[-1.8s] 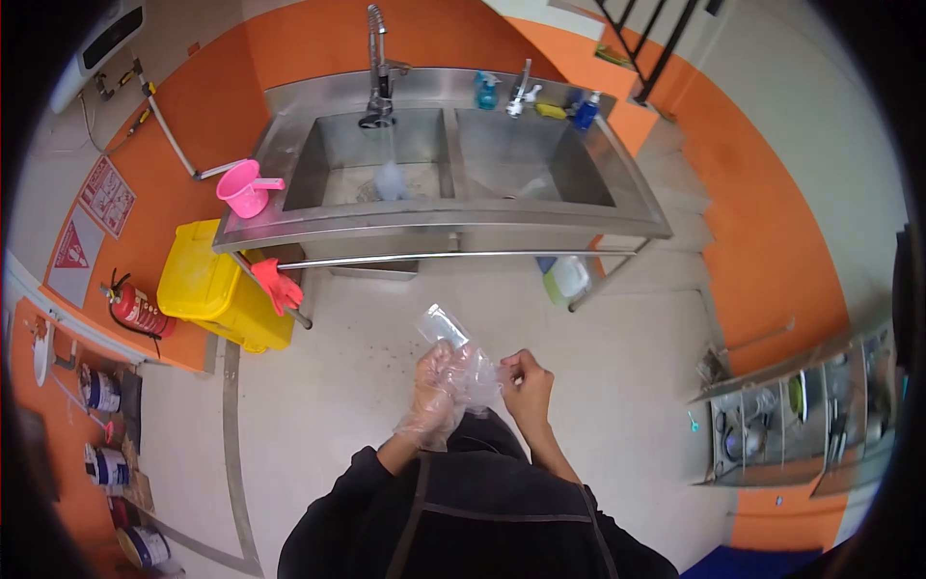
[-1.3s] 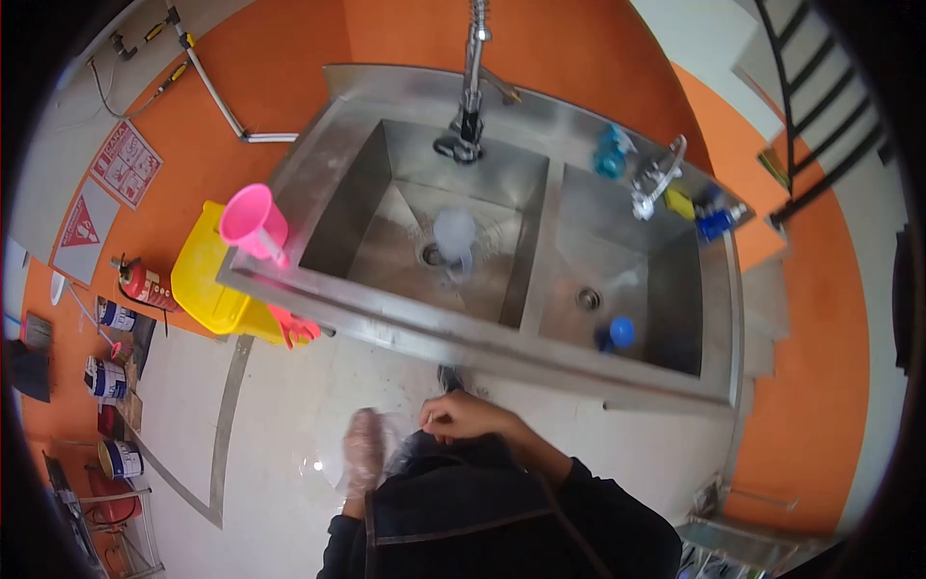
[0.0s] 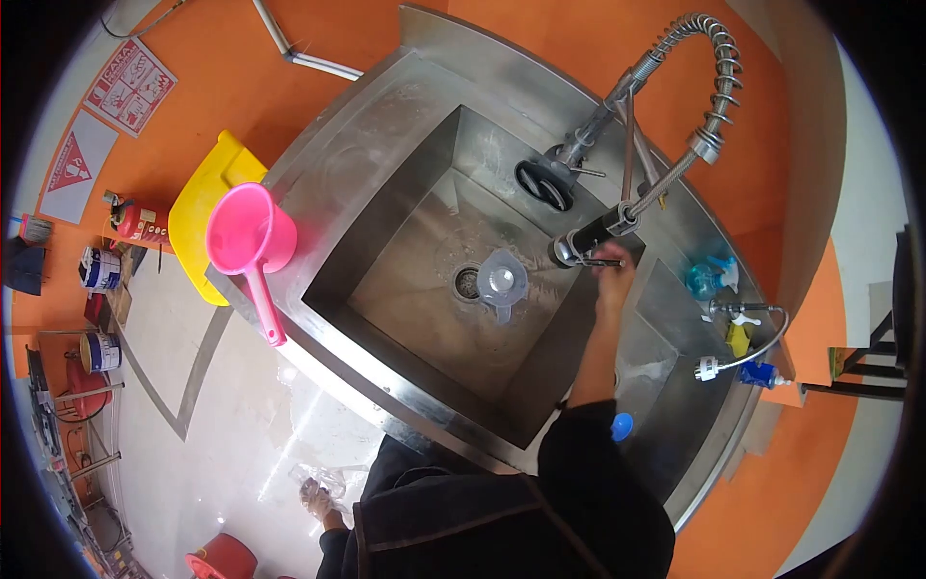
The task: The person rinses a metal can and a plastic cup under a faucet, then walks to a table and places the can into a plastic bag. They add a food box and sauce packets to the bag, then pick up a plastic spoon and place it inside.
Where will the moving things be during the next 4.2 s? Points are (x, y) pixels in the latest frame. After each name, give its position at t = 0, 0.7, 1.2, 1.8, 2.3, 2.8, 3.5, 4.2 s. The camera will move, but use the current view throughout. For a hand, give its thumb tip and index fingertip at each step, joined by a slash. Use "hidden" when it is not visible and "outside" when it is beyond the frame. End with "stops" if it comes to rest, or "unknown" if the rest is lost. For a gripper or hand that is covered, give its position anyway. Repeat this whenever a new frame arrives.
metal can with pink label: (501, 278) (503, 285) (500, 283) (507, 309) (572, 329) (602, 342) (613, 346) (570, 361)
loose clear plastic glove: (320, 482) (317, 490) (320, 496) (315, 479) (311, 471) (311, 466) stops
left hand: (313, 480)/(311, 482) (311, 488)/(310, 489) (315, 491)/(310, 491) (307, 475)/(304, 476) (305, 469)/(297, 469) (300, 465)/(296, 464) (296, 462)/(295, 464) (299, 455)/(298, 453)
right hand: (608, 251)/(606, 246) (503, 296)/(519, 276) (492, 295)/(511, 279) (519, 325)/(514, 316) (566, 335)/(584, 305) (583, 339)/(618, 309) (630, 341)/(617, 311) (593, 345)/(578, 319)

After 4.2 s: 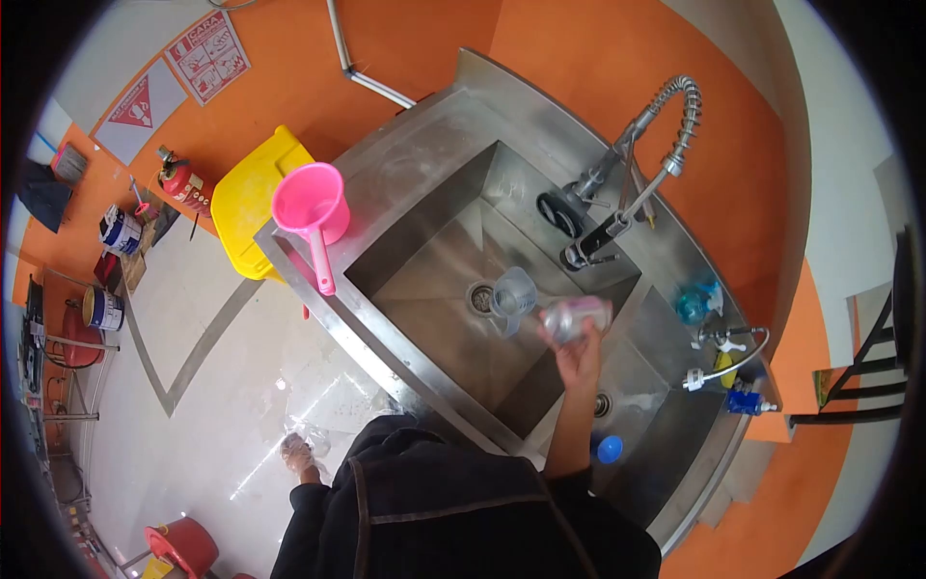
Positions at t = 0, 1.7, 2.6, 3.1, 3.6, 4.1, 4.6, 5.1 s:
metal can with pink label: (576, 320) (596, 338) (638, 319) (637, 321) (584, 332) (509, 335) (479, 296) (508, 320)
translucent plastic measuring cup: (512, 297) (512, 297) (512, 297) (512, 297) (512, 297) (512, 297) (518, 285) (552, 315)
loose clear plastic glove: (308, 443) (319, 417) (304, 421) (303, 413) (301, 410) (311, 441) (304, 462) (320, 452)
left hand: (297, 433)/(297, 432) (294, 427)/(297, 426) (290, 414)/(288, 409) (291, 398)/(285, 394) (287, 407)/(286, 402) (298, 431)/(299, 431) (292, 452)/(291, 452) (309, 447)/(308, 448)
right hand: (593, 318)/(582, 303) (611, 318)/(603, 312) (620, 304)/(630, 294) (623, 302)/(634, 296) (599, 309)/(588, 304) (495, 331)/(498, 317) (483, 293)/(488, 282) (492, 322)/(500, 324)

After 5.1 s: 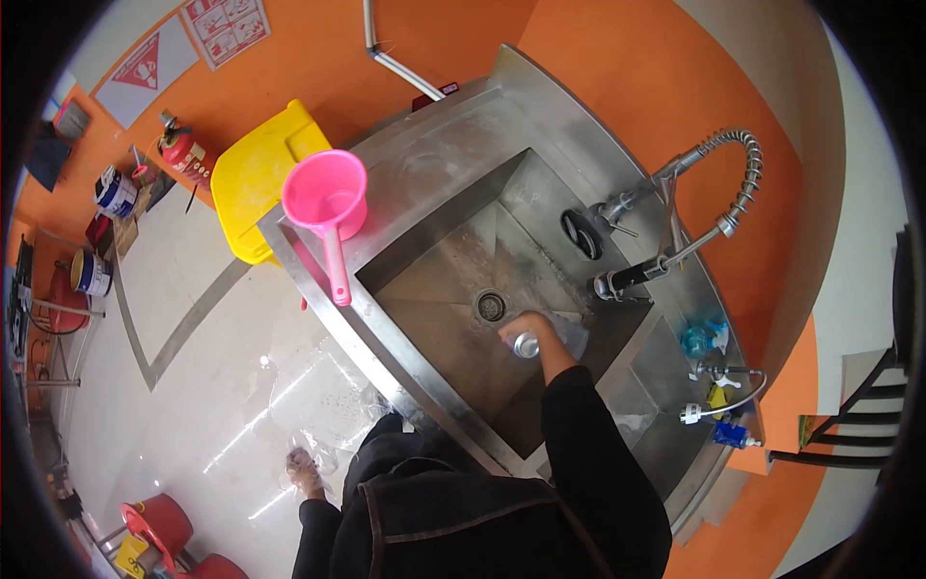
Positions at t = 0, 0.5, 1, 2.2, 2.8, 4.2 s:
metal can with pink label: (525, 343) (527, 341) (516, 358) (535, 313) stops
translucent plastic measuring cup: (566, 339) (547, 312) (547, 312) (535, 312) stops
loose clear plastic glove: (313, 455) (314, 457) (307, 449) (306, 447) (308, 435) (313, 428)
left hand: (301, 449)/(300, 450) (302, 454)/(301, 452) (294, 444)/(292, 443) (293, 439)/(291, 433) (296, 434)/(292, 426) (298, 419)/(299, 421)
right hand: (505, 339)/(511, 341) (515, 336)/(532, 318) (514, 344)/(518, 335) (524, 324)/(537, 304) (624, 269)/(634, 259) (621, 291)/(637, 287)

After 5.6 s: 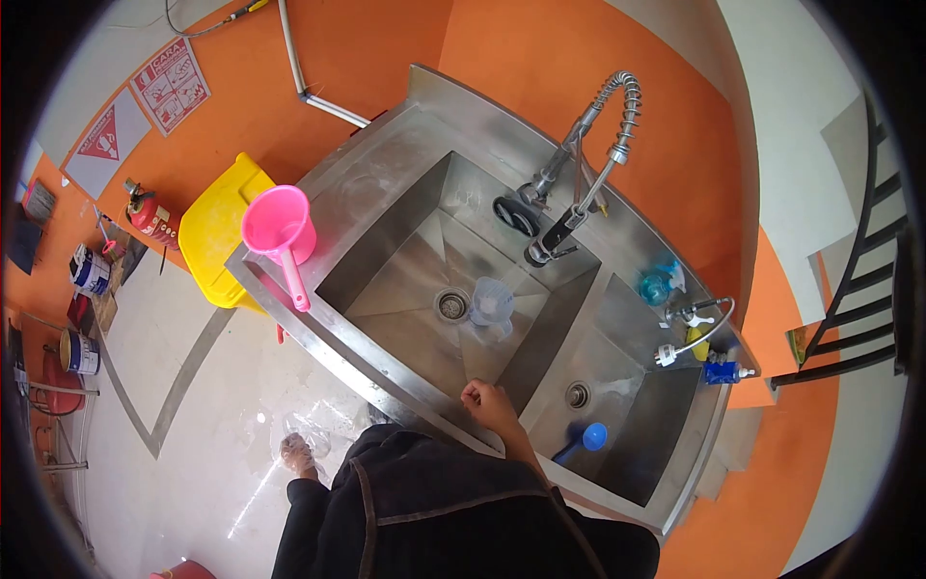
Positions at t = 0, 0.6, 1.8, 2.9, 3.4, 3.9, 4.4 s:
right hand: (465, 395)/(469, 393) (480, 396)/(487, 393) (479, 397)/(484, 389) (512, 297)/(511, 288) (520, 294)/(512, 289) (521, 304)/(512, 298) (518, 277)/(508, 269)

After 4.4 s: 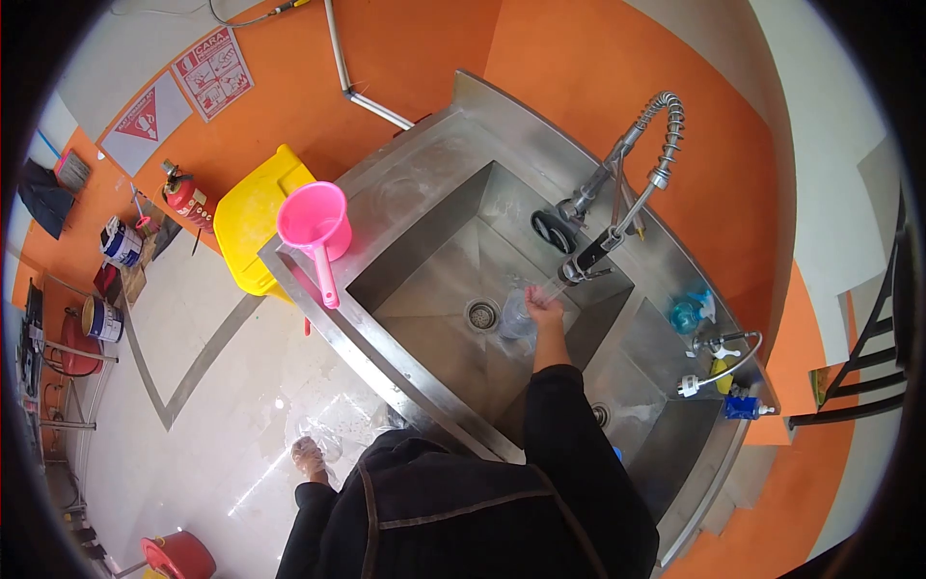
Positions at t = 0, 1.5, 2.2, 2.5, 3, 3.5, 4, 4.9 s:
loose clear plastic glove: (321, 443) (321, 444) (322, 445) (321, 445) (323, 443) (321, 446) (315, 459) (310, 470)
left hand: (305, 436)/(307, 439) (304, 436)/(308, 440) (305, 434)/(308, 436) (307, 436)/(309, 437) (308, 435)/(310, 434) (303, 439)/(305, 437) (301, 451)/(302, 453) (296, 461)/(295, 462)
right hand: (551, 293)/(541, 284) (550, 295)/(533, 286) (547, 294)/(535, 286) (548, 296)/(538, 290) (544, 321)/(540, 322) (531, 323)/(530, 320) (537, 313)/(531, 311) (507, 318)/(518, 310)

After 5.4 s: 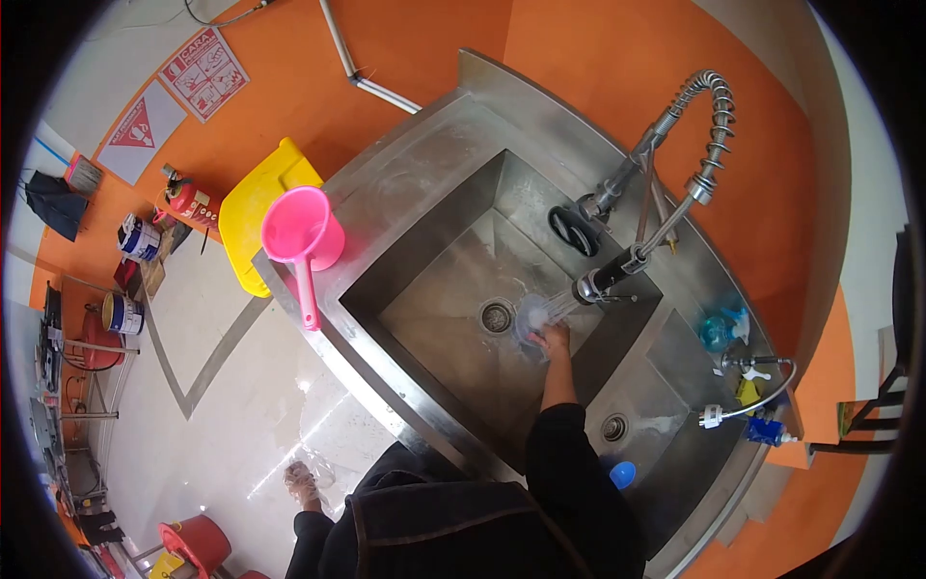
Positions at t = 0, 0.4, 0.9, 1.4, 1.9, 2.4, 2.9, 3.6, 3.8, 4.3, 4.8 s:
right hand: (543, 322)/(548, 314) (597, 236)/(602, 231) (571, 282)/(574, 274) (522, 325)/(542, 315) (548, 317)/(563, 316) (562, 316)/(553, 318) (560, 314)/(546, 312) (568, 316)/(554, 314) (572, 316)/(558, 313) (565, 314)/(551, 313) (570, 312)/(555, 306)

